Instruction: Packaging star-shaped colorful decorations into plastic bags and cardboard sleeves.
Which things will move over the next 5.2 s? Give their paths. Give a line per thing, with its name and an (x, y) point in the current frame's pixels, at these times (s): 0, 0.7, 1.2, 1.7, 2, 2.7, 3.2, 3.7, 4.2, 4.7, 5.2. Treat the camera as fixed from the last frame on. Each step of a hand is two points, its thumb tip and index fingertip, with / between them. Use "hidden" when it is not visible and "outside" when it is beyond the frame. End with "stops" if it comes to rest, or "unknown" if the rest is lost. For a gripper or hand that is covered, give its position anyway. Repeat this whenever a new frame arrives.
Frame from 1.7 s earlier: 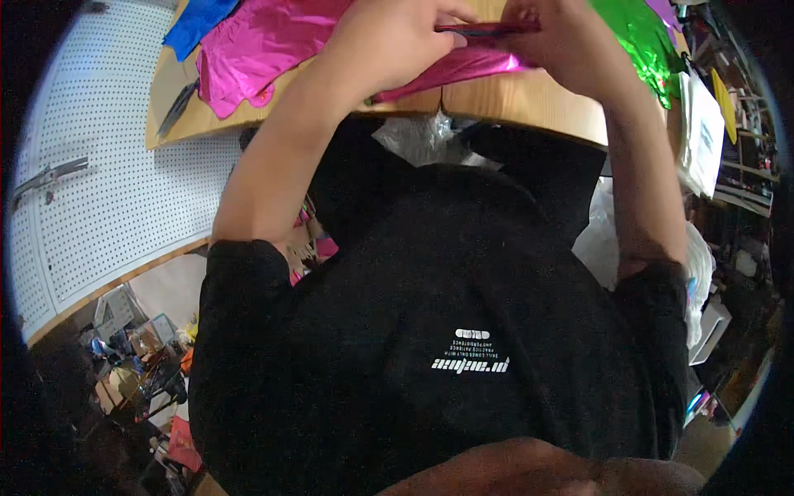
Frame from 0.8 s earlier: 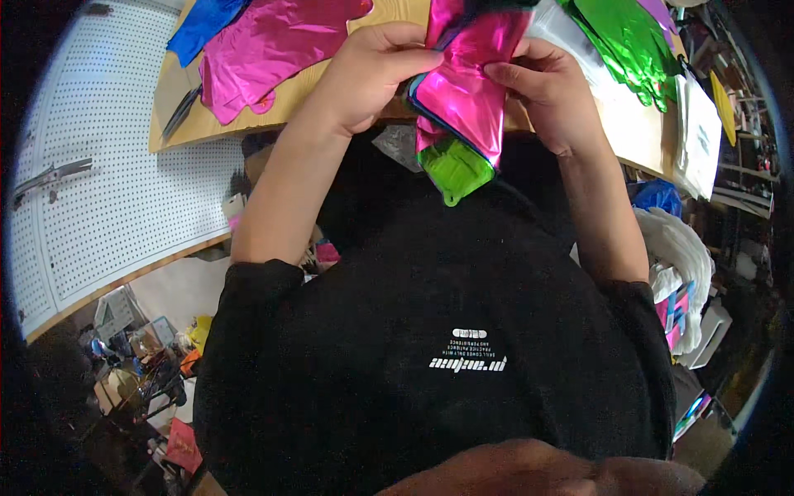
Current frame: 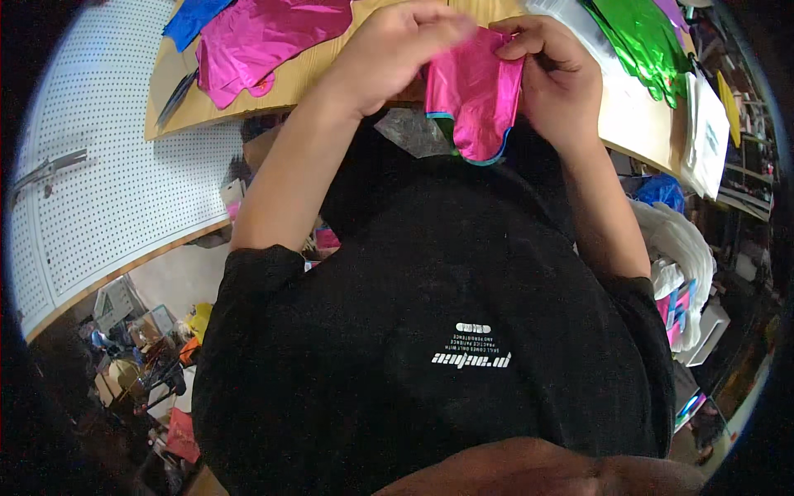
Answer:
bundle of pink, blue and green foil star balloons: (474, 93) (475, 87) (478, 87) (487, 86) (487, 79) (465, 66) (468, 81) (468, 76) (467, 98) (471, 94) (473, 93)
left hand: (466, 19)/(478, 21) (462, 44)/(468, 41) (464, 51)/(465, 47) (455, 42)/(463, 43) (449, 45)/(450, 44) (446, 52)/(446, 17) (454, 59)/(453, 53) (445, 49)/(454, 48) (424, 57)/(443, 43) (433, 70)/(447, 63) (453, 63)/(444, 45)
right hand: (524, 53)/(507, 54) (499, 45)/(490, 37) (496, 47)/(488, 43) (503, 25)/(497, 31) (497, 23)/(493, 25) (498, 64)/(498, 41) (491, 54)/(498, 18) (499, 74)/(498, 57) (514, 78)/(513, 64) (517, 75)/(513, 76) (501, 70)/(495, 55)

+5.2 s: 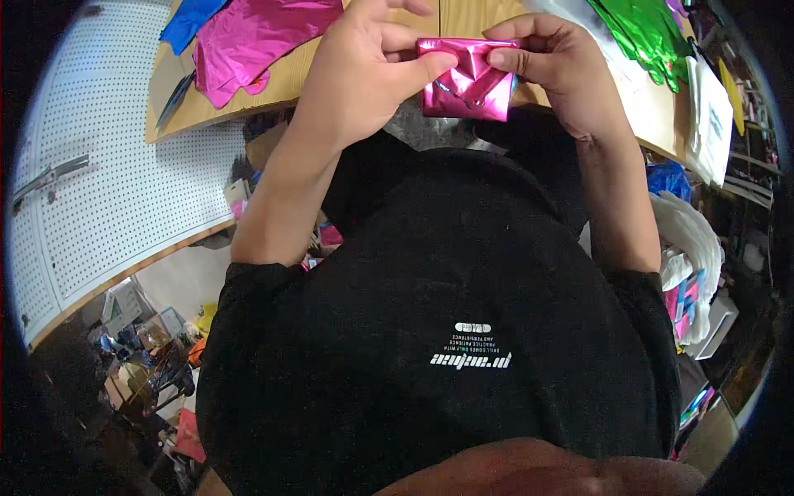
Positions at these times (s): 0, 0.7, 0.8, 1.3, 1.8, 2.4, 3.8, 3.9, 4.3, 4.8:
bundle of pink, blue and green foil star balloons: (468, 79) (429, 40) (413, 39) (356, 73) (249, 142) (243, 163) (389, 73) (396, 74) (415, 74) (429, 63)
cardboard backing card with blue barcode flap: (169, 74) (169, 74) (169, 74) (169, 74) (169, 74) (154, 110) (384, 62) (385, 63) (400, 64) (426, 56)
left hand: (444, 48)/(436, 31) (412, 53)/(415, 38) (404, 57)/(418, 44) (347, 83)/(353, 63) (251, 149)/(245, 132) (244, 169)/(238, 156) (395, 75)/(393, 53) (401, 74)/(398, 52) (417, 63)/(414, 52) (426, 48)/(416, 40)
right hand: (496, 54)/(489, 40) (453, 75)/(450, 56) (431, 94)/(424, 72) (372, 52)/(368, 33) (185, 69)/(184, 55) (166, 106)/(161, 105) (454, 55)/(446, 38) (454, 59)/(444, 40) (453, 68)/(449, 46) (468, 59)/(466, 38)

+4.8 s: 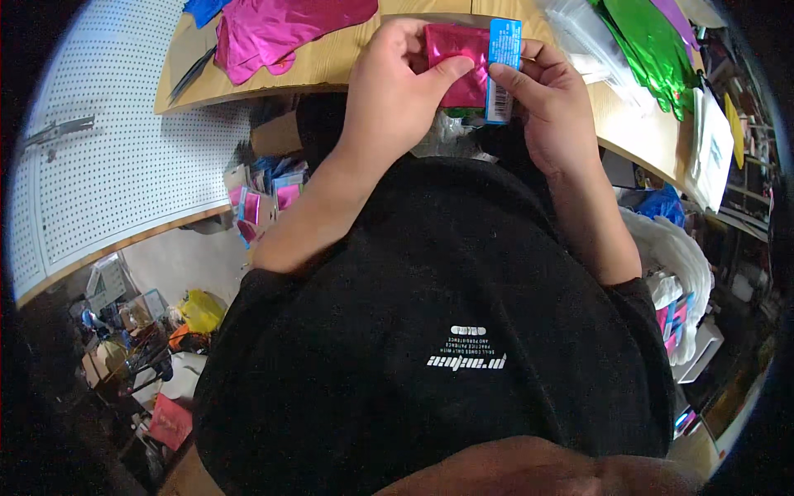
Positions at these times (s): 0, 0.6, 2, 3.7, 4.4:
bundle of pink, blue and green foil star balloons: (459, 66) (499, 71) (545, 77) (530, 85) (532, 82)
cardboard backing card with blue barcode flap: (453, 60) (458, 61) (515, 61) stops
small coil of white ribbon: hidden hidden outside (497, 68) (502, 56)
left hand: (460, 50)/(449, 42) (455, 31)/outside outside (486, 54)/(487, 25) (488, 59)/(490, 49)
right hand: (496, 67)/(496, 47) (531, 73)/(537, 53) (565, 91)/(568, 67) (551, 105)/(556, 80) (552, 102)/(560, 80)

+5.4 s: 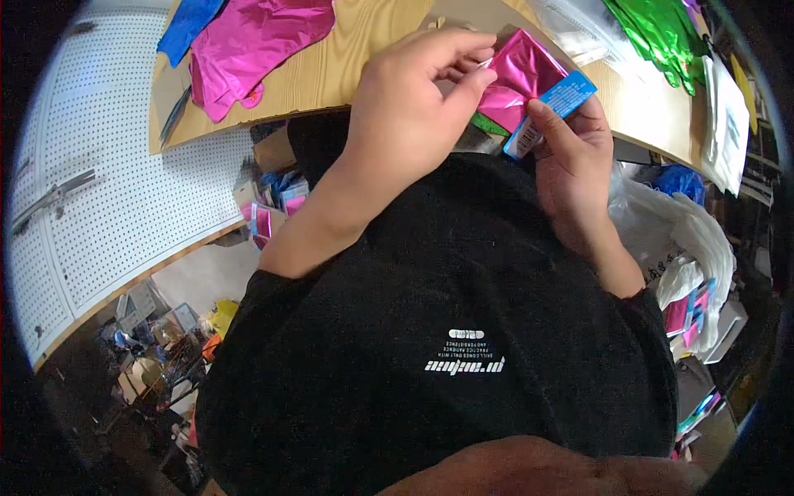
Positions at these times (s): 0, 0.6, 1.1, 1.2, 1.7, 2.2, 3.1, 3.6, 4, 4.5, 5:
bundle of pink, blue and green foil star balloons: (520, 82) (519, 84) (518, 80) (516, 81) (520, 77) (515, 81) (531, 90) (616, 153) (611, 156) (617, 152) (618, 157)
cardboard backing card with blue barcode flap: (495, 52) (495, 58) (495, 58) (487, 58) (489, 57) (489, 56) (504, 61) (598, 128) (593, 132) (602, 129) (603, 131)
clear plastic packaging bag: hidden hidden hidden hidden hidden hidden (587, 6) (587, 6) (586, 25) (615, 44) (618, 47)
left hand: (489, 83)/(488, 51) (476, 70)/(483, 48) (494, 71)/(488, 27) (478, 71)/(460, 19) (455, 62)/(459, 34) (493, 75)/(493, 36) (486, 57)/outside (551, 57)/(554, 31) (546, 67)/(550, 42) (597, 23)/(594, 8) (601, 45)/(601, 32)
right hand: (535, 102)/(544, 78) (534, 106)/(544, 84) (536, 105)/(546, 81) (533, 104)/(543, 80) (542, 100)/(550, 78) (529, 104)/(537, 78) (538, 112)/(548, 82) (626, 172)/(636, 147) stops

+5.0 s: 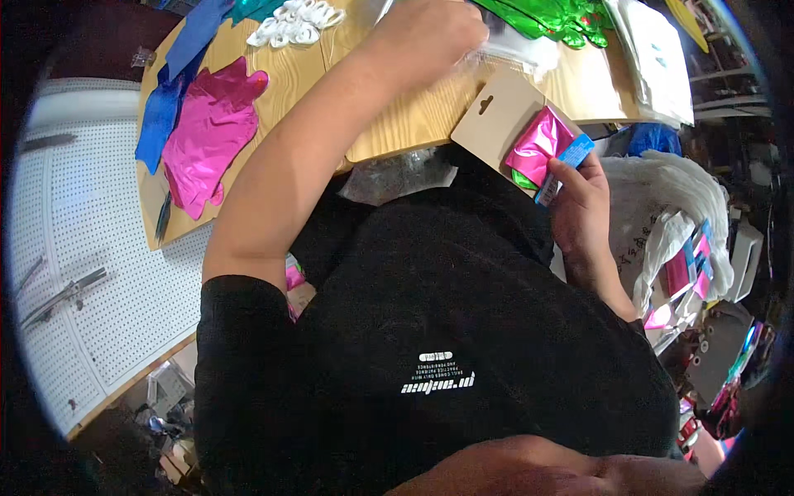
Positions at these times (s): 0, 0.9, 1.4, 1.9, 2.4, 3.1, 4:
bundle of pink, blue and green foil star balloons: (541, 148) (520, 162) (474, 173) (467, 173) (443, 186) (424, 155) (412, 137)
cardboard backing card with blue barcode flap: (517, 129) (493, 150) (446, 161) (440, 164) (419, 178) (403, 138) (390, 124)
clear plastic packaging bag: (490, 43) (337, 102) (336, 135) (336, 142) (340, 130) (300, 137) (328, 122)
left hand: (475, 50)/(471, 37) (303, 141)/(320, 125) (350, 147)/(337, 114) (345, 155)/(338, 139) (353, 147)/(349, 140) (352, 154)/(346, 153) (360, 144)/(356, 137)
right hand: (556, 159)/(559, 130) (538, 169)/(534, 139) (495, 180)/(488, 147) (488, 181)/(481, 149) (464, 193)/(457, 159) (445, 167)/(448, 135) (424, 154)/(425, 121)

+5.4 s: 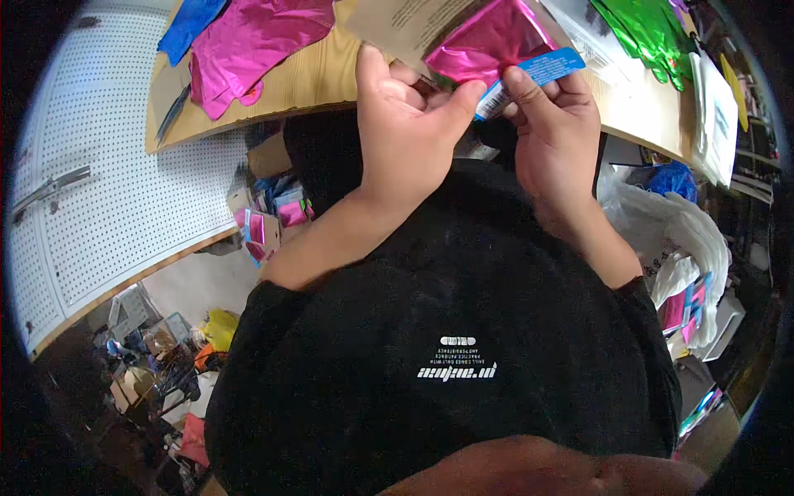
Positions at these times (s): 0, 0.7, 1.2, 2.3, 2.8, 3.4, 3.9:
bundle of pink, blue and green foil star balloons: (494, 43) (481, 37) (473, 34) (464, 35) (454, 26) (467, 31) (464, 36)
cardboard backing card with blue barcode flap: (465, 35) (468, 36) (479, 50) (464, 40) (455, 30) (465, 29) (453, 26)
clear plastic packaging bag: (432, 25) (432, 21) (421, 15) (431, 28) (431, 23) (448, 24) (448, 20)
left hand: (490, 95)/(428, 26) (462, 65)/(476, 49) (471, 47)/(476, 37) (462, 76)/(464, 68) (448, 70)/(444, 52) (458, 83)/(457, 60) (458, 71)/(425, 49)
right hand: (514, 70)/(527, 55) (505, 80)/(507, 56) (508, 72)/(507, 57) (510, 61)/(525, 47) (491, 88)/(503, 55) (484, 84)/(504, 60) (493, 94)/(498, 77)

